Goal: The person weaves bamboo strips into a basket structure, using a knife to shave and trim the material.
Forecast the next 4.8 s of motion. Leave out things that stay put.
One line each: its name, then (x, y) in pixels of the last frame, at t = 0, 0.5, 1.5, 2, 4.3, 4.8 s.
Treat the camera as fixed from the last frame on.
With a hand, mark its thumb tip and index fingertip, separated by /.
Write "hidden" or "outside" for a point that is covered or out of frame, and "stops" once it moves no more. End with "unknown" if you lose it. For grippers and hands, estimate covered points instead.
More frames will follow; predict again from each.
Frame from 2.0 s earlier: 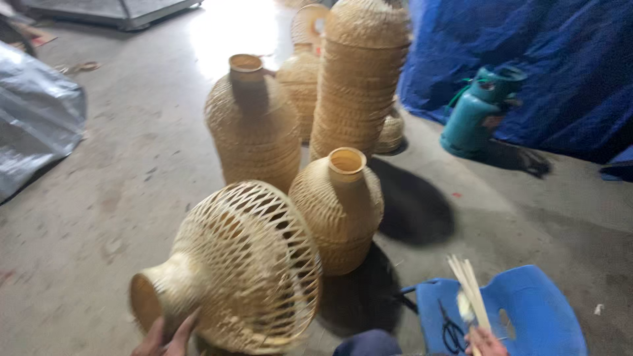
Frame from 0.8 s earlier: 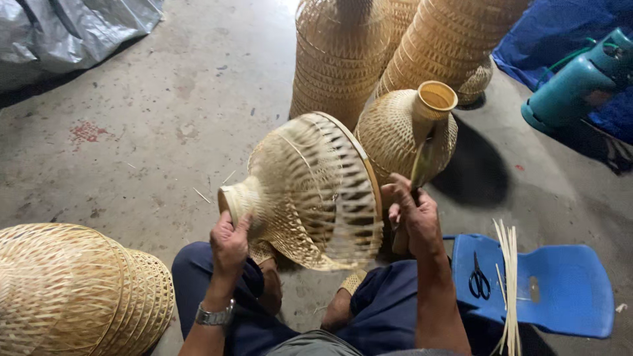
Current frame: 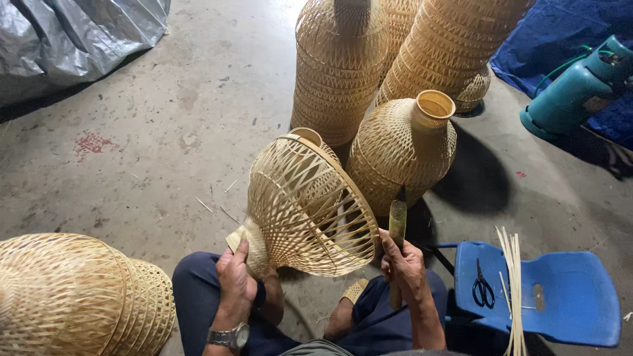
open-weave bamboo basket shade: (305, 210) (309, 218) (355, 241) (360, 267) hidden hidden
wooden-handled knife: (397, 242) (400, 245) (417, 173) (433, 160) (484, 295) (482, 291)
left hand: (242, 238)/(246, 230) (246, 251)/(255, 243) (229, 237)/(238, 207) (256, 259)/(272, 247) unknown
right hand: (386, 240)/(376, 235) (390, 239)/(379, 242) (409, 200)/(409, 193) (427, 193)/(417, 185) (474, 305)/(485, 300) (477, 305)/(484, 298)

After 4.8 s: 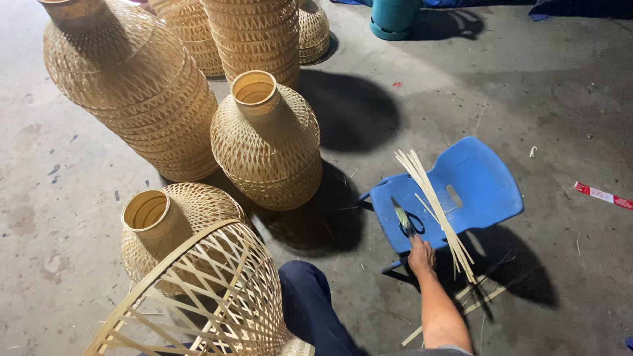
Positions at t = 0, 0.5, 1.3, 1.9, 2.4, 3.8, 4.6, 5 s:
open-weave bamboo basket shade: hidden (217, 323) outside outside outside outside outside outside
right hand: (409, 243)/(413, 233) (388, 260)/(397, 249) (319, 321)/(317, 294) outside outside outside outside outside

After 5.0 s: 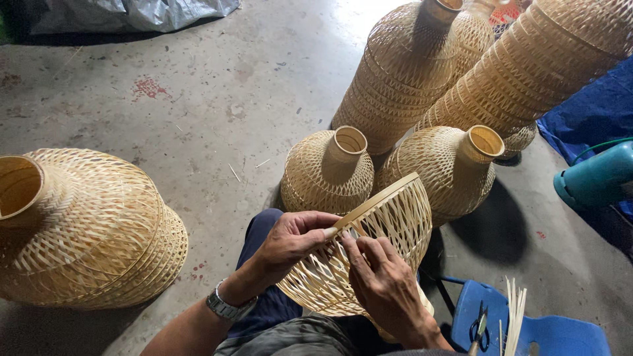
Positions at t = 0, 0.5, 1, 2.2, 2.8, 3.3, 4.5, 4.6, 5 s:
right hand: (352, 267)/(347, 234) (352, 270)/(344, 236) (351, 264)/(340, 232) (349, 248)/(350, 225) (356, 260)/(348, 228) (365, 259)/(348, 228) (358, 256)/(346, 225) (357, 257)/(347, 227) (358, 248)/(356, 226)

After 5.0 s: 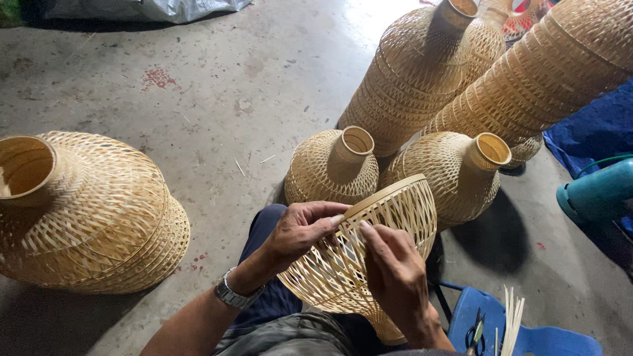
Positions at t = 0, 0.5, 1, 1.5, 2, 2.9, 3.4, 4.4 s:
right hand: (363, 245)/(363, 223) (366, 241)/(369, 225) (361, 247)/(357, 219) (359, 252)/(355, 222) (364, 254)/(357, 217) (362, 249)/(363, 226) (370, 236)/(378, 222) (371, 249)/(358, 219)

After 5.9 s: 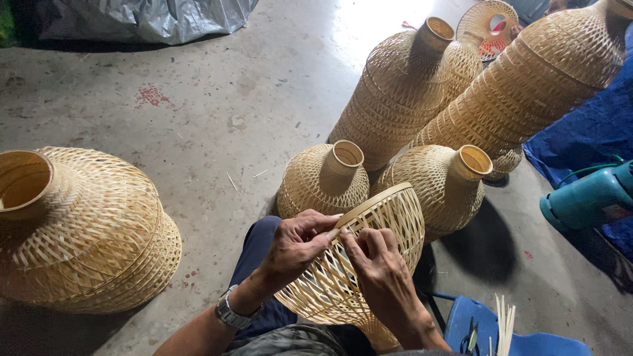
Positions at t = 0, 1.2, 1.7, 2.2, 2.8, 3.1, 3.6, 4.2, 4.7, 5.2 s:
left hand: (332, 234)/(342, 218) (335, 235)/(343, 220) (332, 236)/(342, 220) (331, 235)/(341, 220) (345, 234)/(351, 219) (342, 230)/(349, 217) stops
right hand: (361, 261)/(344, 229) (357, 255)/(353, 231) (363, 264)/(352, 230) (359, 258)/(354, 231) (359, 259)/(360, 236) (366, 243)/(371, 228) (357, 251)/(356, 223) (364, 260)/(355, 226) (359, 254)/(356, 223) (360, 254)/(356, 225)

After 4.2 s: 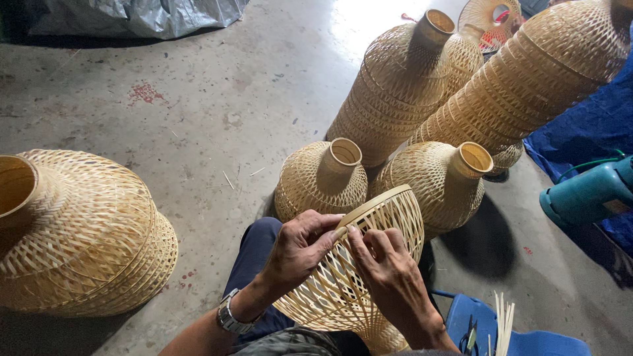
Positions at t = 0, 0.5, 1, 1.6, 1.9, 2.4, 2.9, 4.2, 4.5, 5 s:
right hand: (362, 264)/(352, 229) (357, 258)/(354, 226) (358, 257)/(354, 228) (359, 259)/(352, 226) (354, 256)/(349, 224) (371, 252)/(376, 232) (365, 244)/(371, 227) (362, 257)/(352, 227) (361, 253)/(354, 224) (365, 253)/(361, 226)

